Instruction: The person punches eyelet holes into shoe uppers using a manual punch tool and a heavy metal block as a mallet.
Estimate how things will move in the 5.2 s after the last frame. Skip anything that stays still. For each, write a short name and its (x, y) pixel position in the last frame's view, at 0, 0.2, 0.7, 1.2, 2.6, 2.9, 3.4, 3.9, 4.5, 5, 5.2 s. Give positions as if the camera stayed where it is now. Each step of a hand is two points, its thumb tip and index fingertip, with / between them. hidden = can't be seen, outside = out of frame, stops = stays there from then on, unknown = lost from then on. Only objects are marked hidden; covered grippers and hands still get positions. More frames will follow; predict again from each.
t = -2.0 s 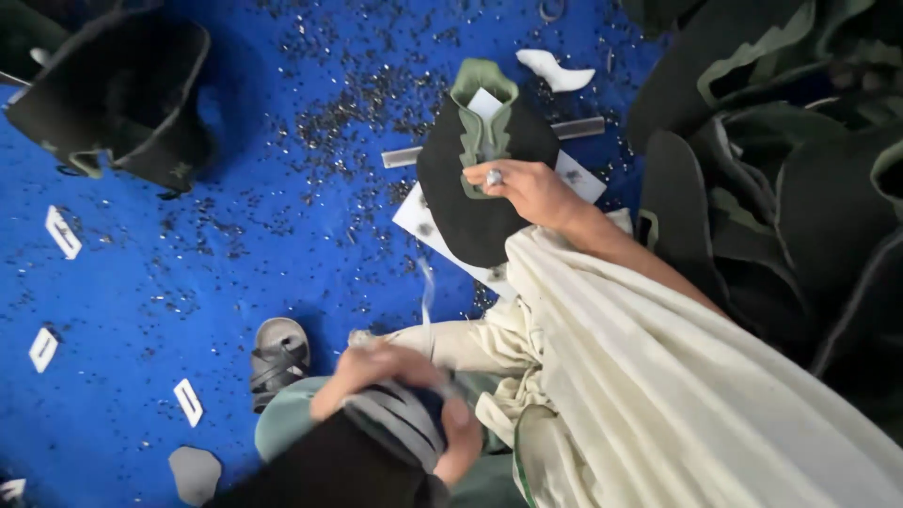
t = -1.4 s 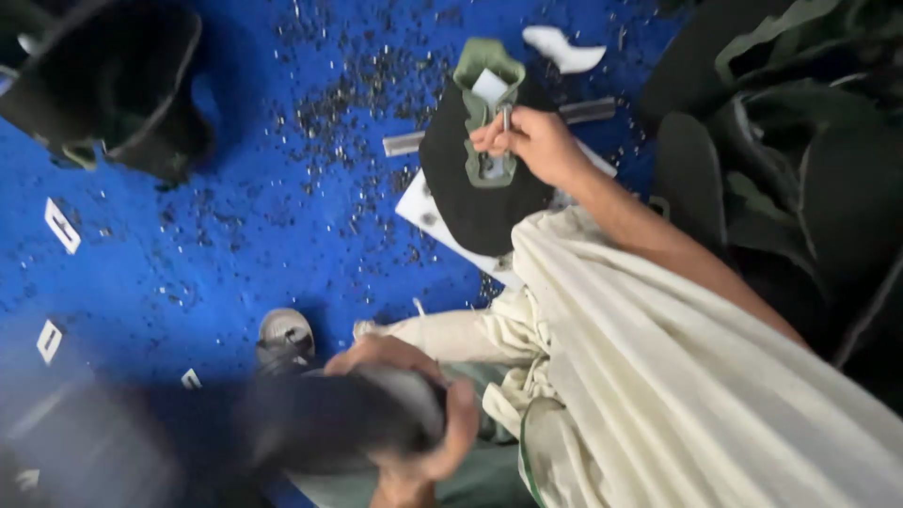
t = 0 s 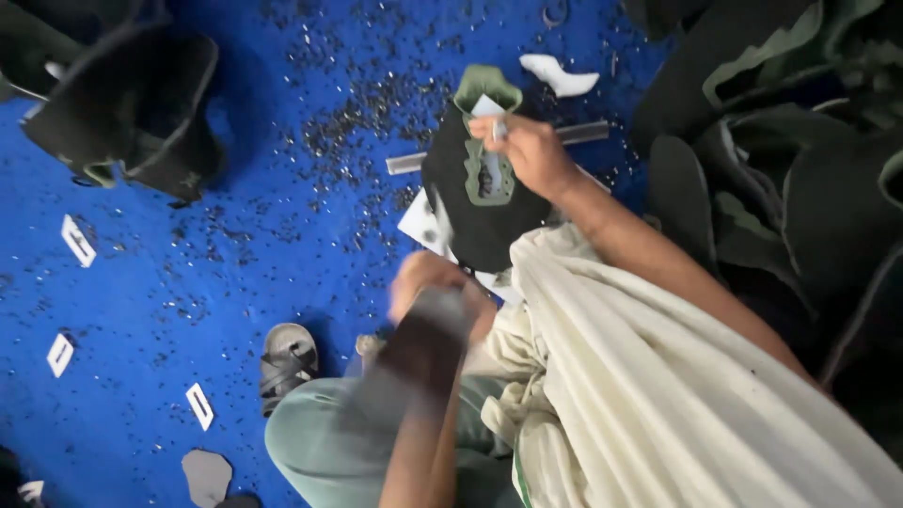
slim steel hole punch: (498, 131) (526, 92) (499, 113) (477, 149) (473, 148) (486, 93) (498, 64) (504, 96) outside (521, 199) (542, 140)
flat metal bar mallet with wrapped handle: (416, 353) (454, 238) (435, 284) (341, 306) (419, 354) (415, 244) (432, 228) (463, 236) (452, 324) stops
black shoe upper with green trim: (487, 172) (487, 172) (487, 172) (487, 172) (487, 172) (487, 172) (487, 172) (487, 172) (483, 53) hidden hidden
black shoe upper with green trim: hidden hidden hidden hidden hidden hidden hidden outside outside (436, 172) (463, 172)
left hand: (478, 293)/(440, 275) (481, 295)/(455, 283) (480, 271)/(447, 263) (438, 361)/(390, 350) (473, 309)/(436, 296) (465, 307)/(424, 308) (471, 296)/(437, 290) (476, 302)/(445, 286) (420, 55)/(399, 31) (418, 173)/(407, 161) (434, 194)/(428, 187)
right hand: (499, 129)/(488, 126) (511, 101)/(500, 102) (492, 116)/(488, 108) (469, 152)/(464, 156) (472, 151)/(463, 147) (475, 94)/(470, 106) (479, 76)/(471, 85) (496, 99)/(486, 102) outside (512, 218)/(512, 213) (511, 165)/(535, 117)

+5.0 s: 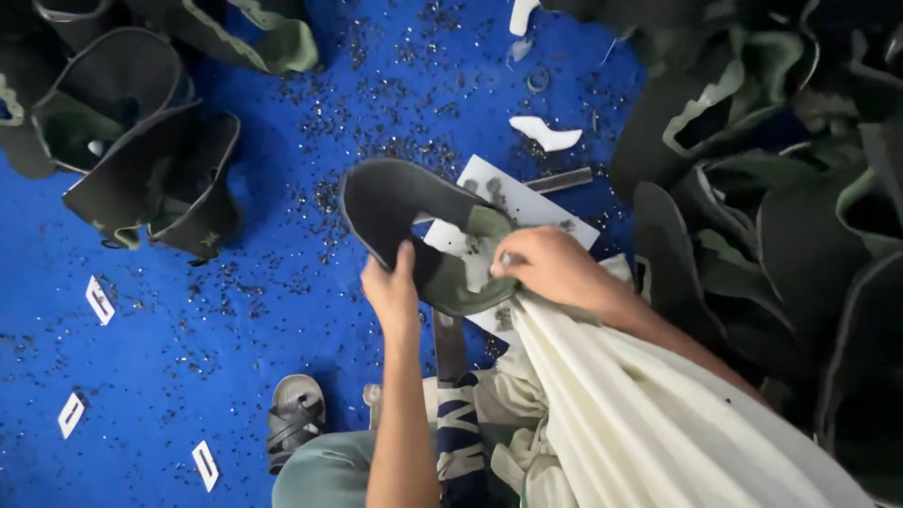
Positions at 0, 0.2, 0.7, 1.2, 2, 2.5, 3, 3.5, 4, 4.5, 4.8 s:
slim steel hole punch: (508, 260) (524, 204) (540, 191) (554, 180) (535, 215) (532, 232) (506, 218) (496, 237) (503, 198) (511, 173) (498, 195)
flat metal bar mallet with wrapped handle: (454, 395) (454, 395) (454, 395) (454, 395) (454, 395) (454, 395) (455, 379) outside (374, 358) (434, 312) (394, 476)
black shoe upper with green trim: (427, 237) (452, 235) (474, 176) (489, 204) (488, 209) (487, 217) (486, 228) stops
left hand: (410, 239)/(399, 228) (426, 259)/(420, 252) (431, 213)/(448, 185) (450, 246)/(444, 202) (450, 264)/(468, 229) (500, 320)/(499, 278) (476, 423)/(430, 373) (471, 459)/(366, 404) (476, 397)/(434, 397) (485, 366)/(453, 360) (489, 377)/(449, 367)
right hand: (501, 278)/(501, 273) (496, 229)/(516, 184) (531, 168)/(492, 139) (565, 192)/(539, 152) (547, 216)/(514, 189) (541, 236)/(524, 215) (498, 226)/(496, 226) (497, 241)/(481, 237) (498, 196)/(495, 201) (498, 189)/(492, 190) (494, 204)/(485, 203)

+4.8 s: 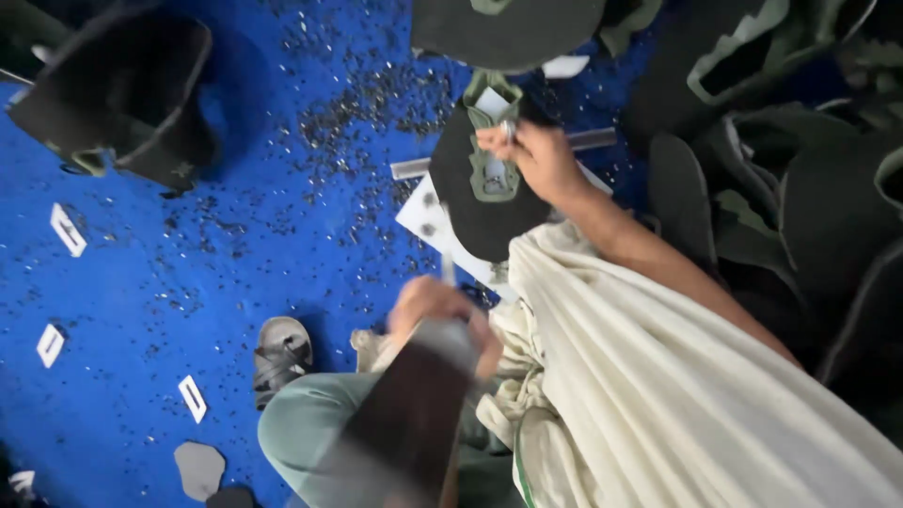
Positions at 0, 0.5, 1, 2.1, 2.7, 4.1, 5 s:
slim steel hole punch: (508, 134) (513, 107) (513, 95) (473, 157) (478, 139) (492, 76) hidden
flat metal bar mallet with wrapped handle: (402, 409) (379, 438) (396, 263) (366, 468) (376, 450) (426, 245) (459, 307)
black shoe upper with green trim: (505, 28) (505, 28) (505, 28) (505, 28) (505, 28) (505, 28) outside
left hand: (488, 322)/(447, 308) (475, 332)/(437, 323) (467, 326)/(431, 319) (462, 401)/(406, 389) (454, 348)/(408, 341) (462, 302)/(434, 293) (435, 320)/(392, 286)
right hand: (503, 144)/(493, 141) (504, 116)/(497, 116) (506, 89)/(502, 89) (468, 175)/(466, 174) (470, 156)/(463, 156) (479, 85)/(473, 93) (549, 12)/(559, 29)

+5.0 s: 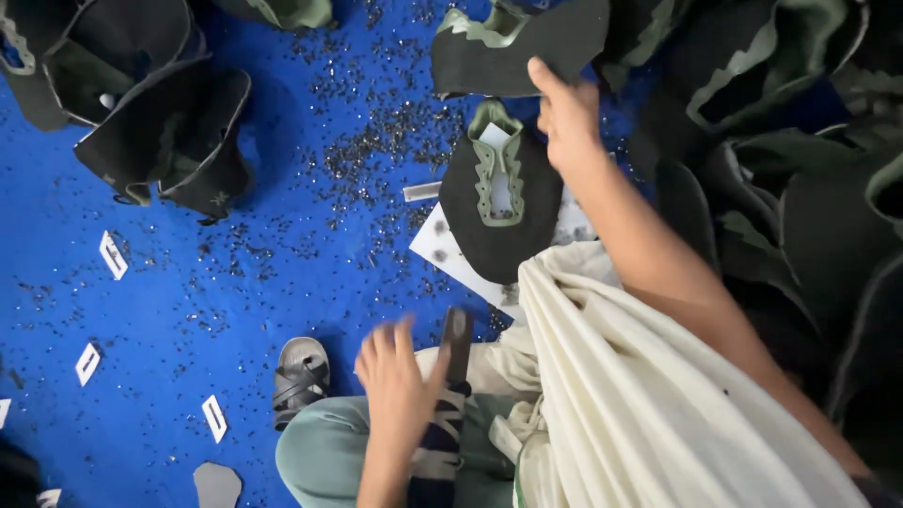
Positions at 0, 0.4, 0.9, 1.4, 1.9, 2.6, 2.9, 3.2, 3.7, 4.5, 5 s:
slim steel hole punch: hidden hidden (540, 199) (547, 193) (553, 189) (535, 206) (561, 186) (567, 166) (520, 196) (526, 185) (509, 184)
flat metal bar mallet with wrapped handle: (446, 395) (446, 395) (446, 395) (446, 395) (446, 395) (458, 350) (460, 340) (470, 365) (484, 363) (464, 282) (414, 451)
black shoe upper with green trim: (499, 190) (412, 34) hidden hidden hidden hidden hidden hidden hidden hidden hidden
black shoe upper with green trim: (518, 49) (683, 27) (517, 141) (494, 216) (490, 206) (494, 205) stops
left hand: (447, 348)/(407, 316) (374, 58)/(357, 64) (481, 214)/(459, 170) (447, 229)/(441, 225) (452, 250)/(481, 215) (493, 330)/(493, 282) (479, 390)/(459, 347) (489, 418)/(458, 364) (499, 394)/(487, 360) (496, 333)/(472, 326) (476, 386)/(429, 377)
right hand: (546, 70)/(556, 84) (711, 76)/(712, 85) (516, 217)/(513, 176) (540, 200)/(530, 169) (558, 177)/(524, 153) (541, 210)/(526, 189) (549, 187)/(539, 178) (556, 166)/(548, 161) (512, 208)/(510, 210) (513, 192)/(505, 198) (508, 190)/(495, 192)

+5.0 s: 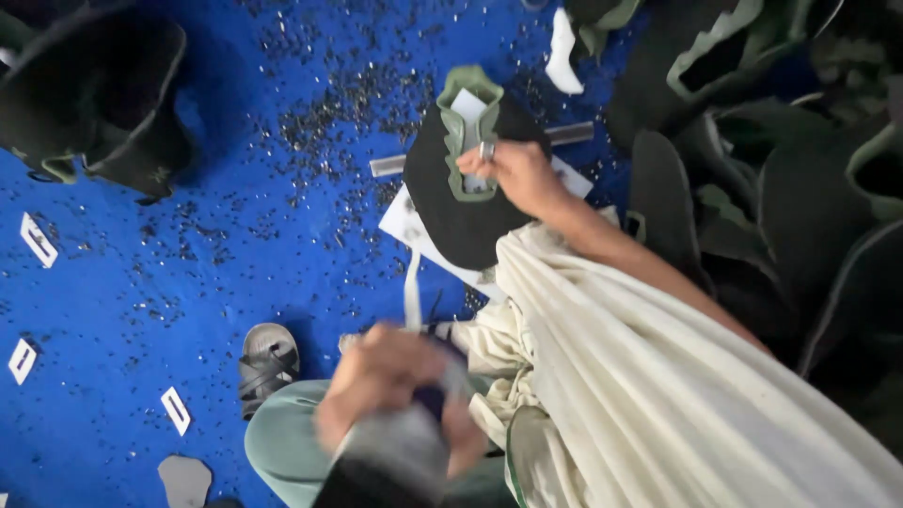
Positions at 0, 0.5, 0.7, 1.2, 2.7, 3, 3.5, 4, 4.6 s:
slim steel hole punch: (485, 151) (493, 130) (492, 150) (494, 106) (458, 156) (466, 162) (457, 162) (448, 161) (445, 126)
flat metal bar mallet with wrapped handle: (388, 459) (332, 372) (416, 381) (375, 436) (352, 498) (432, 276) (442, 257) (407, 306) (365, 425)
left hand: (457, 391)/(403, 384) (461, 342)/(418, 339) (488, 308)/(449, 291) (467, 304)/(433, 297) (436, 437)/(359, 432) (461, 321)/(432, 311) (457, 306)/(432, 295) (440, 294)/(417, 293) (446, 312)/(402, 302)
right hand: (484, 158)/(470, 161) (485, 129)/(475, 131) (490, 156)/(473, 150) (483, 116)/(483, 120) (451, 176)/(451, 176) (456, 171)/(451, 169) (455, 182)/(437, 173) (448, 157)/(436, 153) (443, 129)/(433, 125)

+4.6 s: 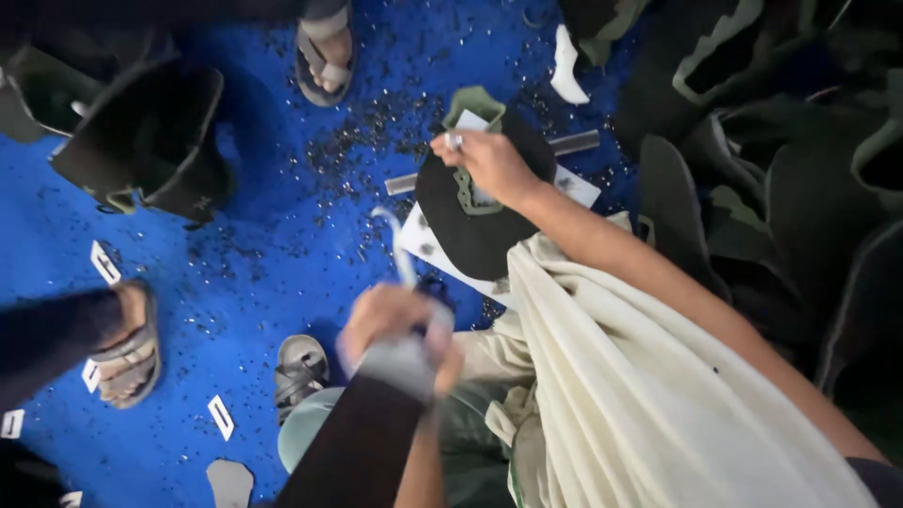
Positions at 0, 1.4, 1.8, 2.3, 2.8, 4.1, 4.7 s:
slim steel hole punch: (453, 143) (585, 100) (535, 112) (523, 86) (541, 229) (516, 166) (511, 186)
flat metal bar mallet with wrapped handle: (367, 423) (446, 362) (446, 362) (446, 362) (446, 362) (441, 337) (330, 314)
black shoe upper with green trim: (483, 183) (349, 18) hidden hidden hidden hidden hidden
black shoe upper with green trim: (604, 25) outside (468, 40) (445, 131) (486, 180) (498, 180) (498, 180)
left hand: (449, 319)/(407, 309) (262, 13)/(247, 0) (405, 203)/(366, 170) (415, 117)/(410, 99) (476, 254)/(498, 220) (487, 372)/(437, 330) (467, 407)/(373, 347)
right hand: (451, 145)/(442, 142) (567, 103)/(565, 83) (515, 130)/(514, 125) (506, 119)/(484, 73) (549, 230)/(520, 198) (508, 175)/(505, 180) (509, 191)/(486, 181)

